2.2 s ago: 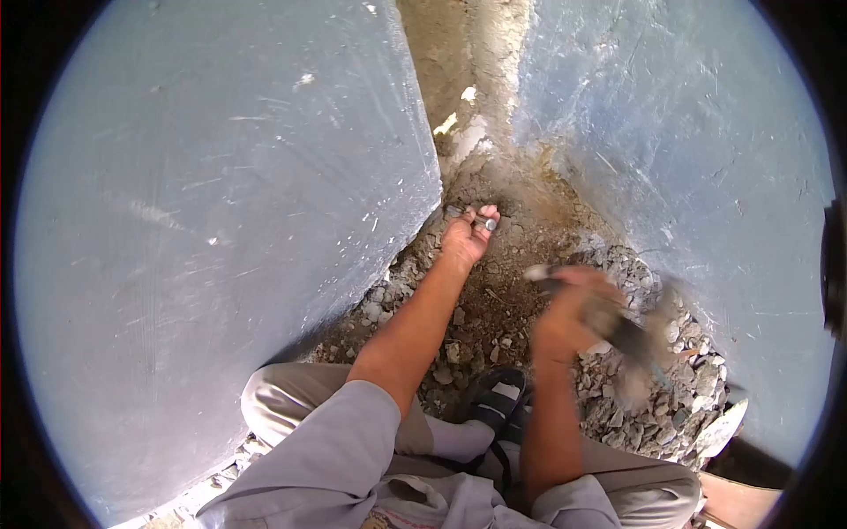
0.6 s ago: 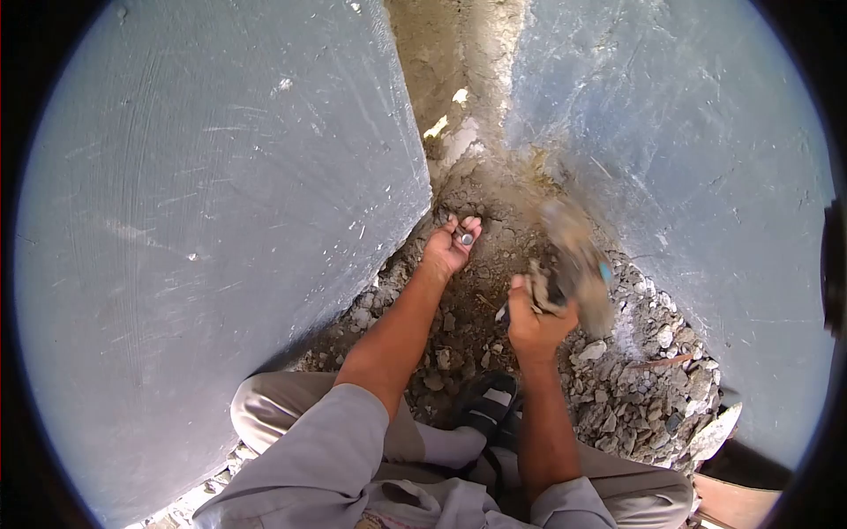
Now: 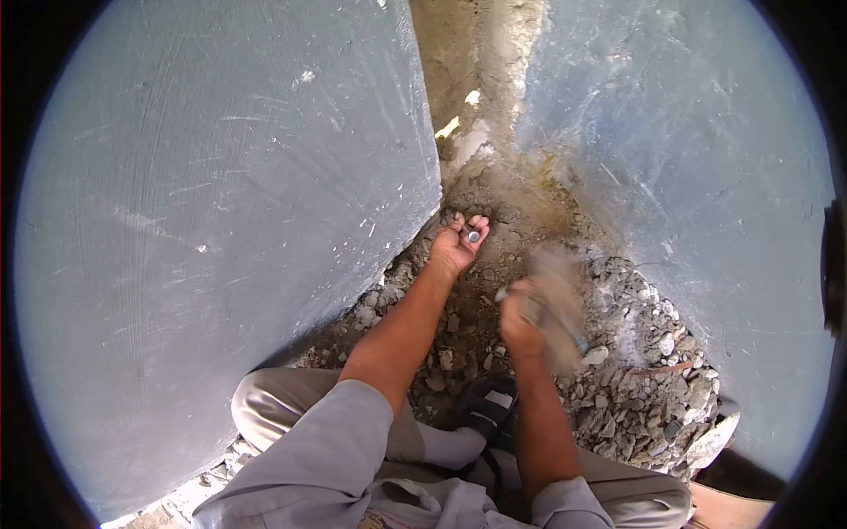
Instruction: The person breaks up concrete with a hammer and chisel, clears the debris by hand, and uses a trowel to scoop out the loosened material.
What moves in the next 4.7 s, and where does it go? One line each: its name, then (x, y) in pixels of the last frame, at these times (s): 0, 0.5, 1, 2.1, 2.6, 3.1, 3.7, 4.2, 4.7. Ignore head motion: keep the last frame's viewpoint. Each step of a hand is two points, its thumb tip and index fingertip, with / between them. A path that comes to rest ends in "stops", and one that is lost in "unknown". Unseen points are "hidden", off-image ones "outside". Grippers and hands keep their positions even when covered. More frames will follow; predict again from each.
hammer with black wrapped handle: (545, 311) (548, 275) (555, 279) (563, 277) (644, 296) (564, 244) (629, 241) (583, 235) (542, 246)
pointed steel chisel: (467, 233) (467, 260) (475, 253) (473, 240) (486, 218) (487, 205) (486, 199) stops
left hand: (455, 215)/(463, 215) (476, 254)/(478, 264) (475, 243)/(480, 252) (469, 232)/(473, 231) (488, 207)/(490, 205) (491, 192)/(492, 189) (482, 188)/(486, 187) stops
right hand: (510, 287)/(520, 278) (528, 289)/(533, 288) (539, 291)/(545, 290) (541, 287)/(552, 277) (607, 279)/(605, 278) (544, 252)/(552, 244) (597, 245)/(601, 238) (554, 252)/(560, 241) (524, 258)/(529, 249)

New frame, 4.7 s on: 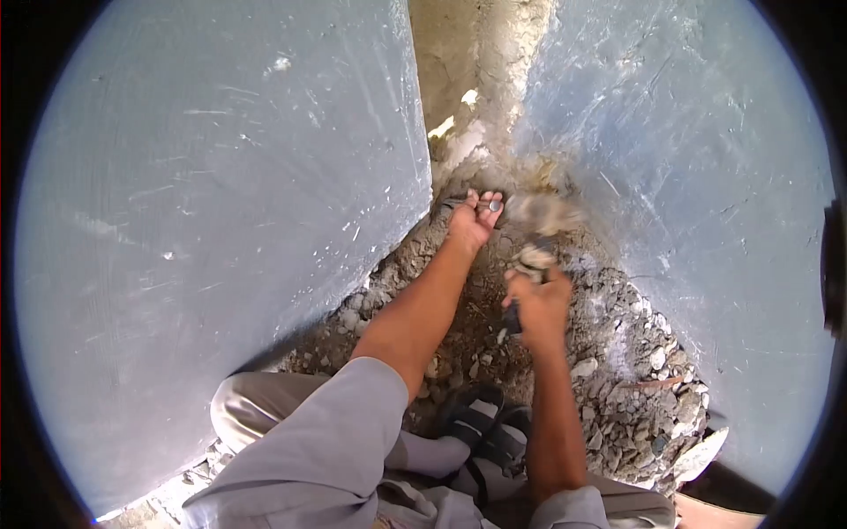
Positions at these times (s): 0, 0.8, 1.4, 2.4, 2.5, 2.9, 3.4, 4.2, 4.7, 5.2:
hammer with black wrapped handle: (535, 255) (741, 313) (547, 277) (460, 336) stops
pointed steel chisel: (472, 204) (473, 206) (453, 237) (365, 378) (361, 383) (367, 348) (368, 354) (367, 353) (365, 364) (362, 372)
left hand: (471, 192)/(477, 192) (469, 196)/(476, 196) (463, 236)/(462, 240) (331, 388)/(338, 369) (327, 391)/(334, 371) (329, 365)/(333, 348) (332, 367)/(332, 353) (335, 367)/(340, 350) (333, 376)/(339, 357) (327, 381)/(336, 358)
right hand: (516, 268)/(521, 259) (721, 265)/(691, 252) (527, 293)/(536, 291) (496, 303)/(511, 297) (496, 279)/(512, 264) (448, 221)/(462, 202) (456, 260)/(457, 243) (451, 259)/(458, 237) (491, 324)/(504, 311) (603, 452)/(610, 433)

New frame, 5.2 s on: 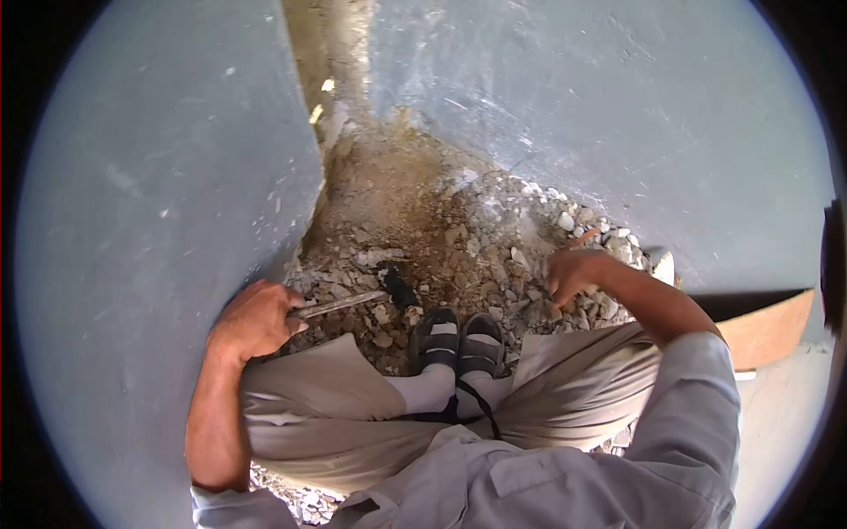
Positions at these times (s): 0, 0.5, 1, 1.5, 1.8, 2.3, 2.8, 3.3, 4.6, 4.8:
hammer with black wrapped handle: (392, 278) (392, 278) (392, 278) (392, 278) (392, 278) (392, 278) (392, 278) (397, 229) hidden hidden
pointed steel chisel: (323, 308) (312, 308) (319, 318) (317, 312) (321, 296) (321, 285) (320, 280) (321, 301) (320, 288) (322, 287)
trowel with wooden handle: (662, 268) (662, 268) (662, 268) (660, 293) (714, 247) (404, 236) (418, 274) (389, 182) (417, 243) (415, 232)
right hand: (561, 306)/(559, 292) (667, 282)/(678, 283) (641, 243)/(655, 251) (657, 335)/(664, 340) (676, 296)/(682, 297) (401, 297)/(409, 290) (412, 342)/(415, 334) (429, 216)/(428, 199) (413, 227)/(412, 221) (419, 260)/(420, 251)

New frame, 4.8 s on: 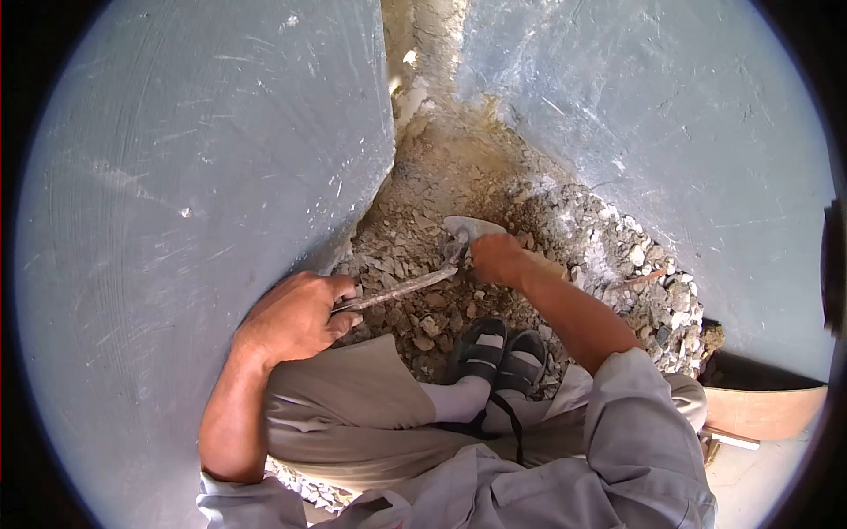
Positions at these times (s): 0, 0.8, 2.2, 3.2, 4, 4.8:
hammer with black wrapped handle: hidden (502, 339) (480, 329) (553, 216) (528, 216) (524, 235)
pointed steel chisel: (379, 296) (387, 309) (378, 302) (478, 205) stops
trowel with wooden handle: (482, 234) (571, 267) (685, 319) stops
left hand: (354, 321)/(347, 300) (353, 335)/(348, 313) (352, 327)/(345, 310) (464, 190)/(474, 191) stops
right hand: (482, 266)/(483, 256) (639, 286)/(626, 268) (478, 335)/(485, 322) (530, 222)/(538, 223) (524, 247)/(531, 237) (507, 235)/(516, 227)

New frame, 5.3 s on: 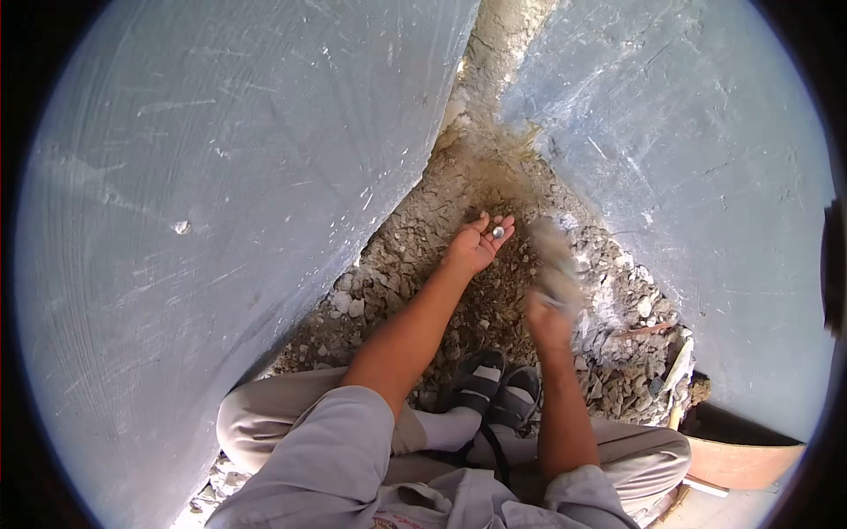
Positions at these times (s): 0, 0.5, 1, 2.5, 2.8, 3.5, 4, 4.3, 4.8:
hammer with black wrapped handle: (556, 280) (553, 278) (589, 289) (548, 312) (572, 310) (572, 300) (577, 295) (561, 301) (540, 311)
pointed steel chisel: (490, 231) (472, 236) (511, 262) (470, 255) (463, 243) (483, 232) (489, 242) (488, 208) (450, 287)
left hand: (485, 211)/(491, 214) (483, 259)/(476, 252) (502, 246)/(508, 248) (476, 254)/(480, 254) (472, 262)/(462, 250) (479, 250)/(470, 246) (499, 251)/(506, 264) (497, 227)/(491, 230) (389, 329)/(395, 300)
right hand: (529, 280)/(539, 274) (533, 297)/(535, 295) (553, 287)/(560, 276) (524, 313)/(529, 307) (539, 309)/(546, 307) (536, 300)/(548, 301) (539, 297)/(547, 291) (540, 309)/(557, 300) (478, 218)/(484, 203)

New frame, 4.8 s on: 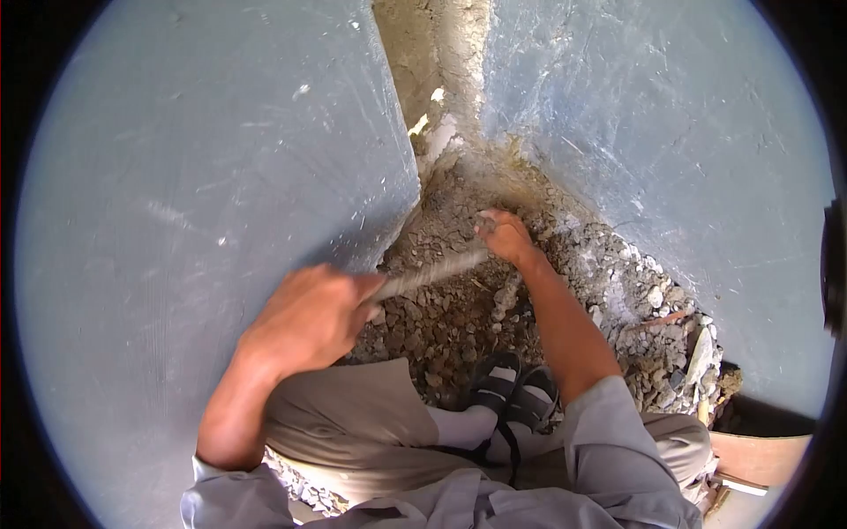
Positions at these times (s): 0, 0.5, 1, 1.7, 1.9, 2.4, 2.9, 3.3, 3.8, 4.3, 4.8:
hammer with black wrapped handle: (521, 302) (521, 302) (521, 302) (521, 302) (521, 302) (521, 302) (521, 302) (531, 304) (538, 261) (498, 280) (505, 273)
pointed steel chisel: (410, 279) (384, 308) (400, 329) (391, 372) (385, 360) (392, 392) (386, 367) (431, 285) (479, 259) (472, 244) (474, 241)
left hand: (363, 311)/(370, 291) (351, 331)/(360, 321) (359, 340)/(371, 333) (358, 370)/(365, 364) (353, 360)/(360, 353) (359, 385)/(365, 381) (360, 368)/(363, 358) (417, 286)/(409, 296) (470, 247)/(478, 246) (464, 230)/(477, 227) (462, 229)/(475, 226)
right hand: (478, 228)/(484, 215) (446, 218)/(449, 198) (448, 267)/(452, 261) (406, 302)/(412, 290) (390, 296)/(394, 266) (412, 388)/(398, 373) (419, 344)/(424, 334) (529, 322)/(545, 302) (511, 277)/(521, 262) (489, 296)/(494, 293) (490, 285)/(495, 282)

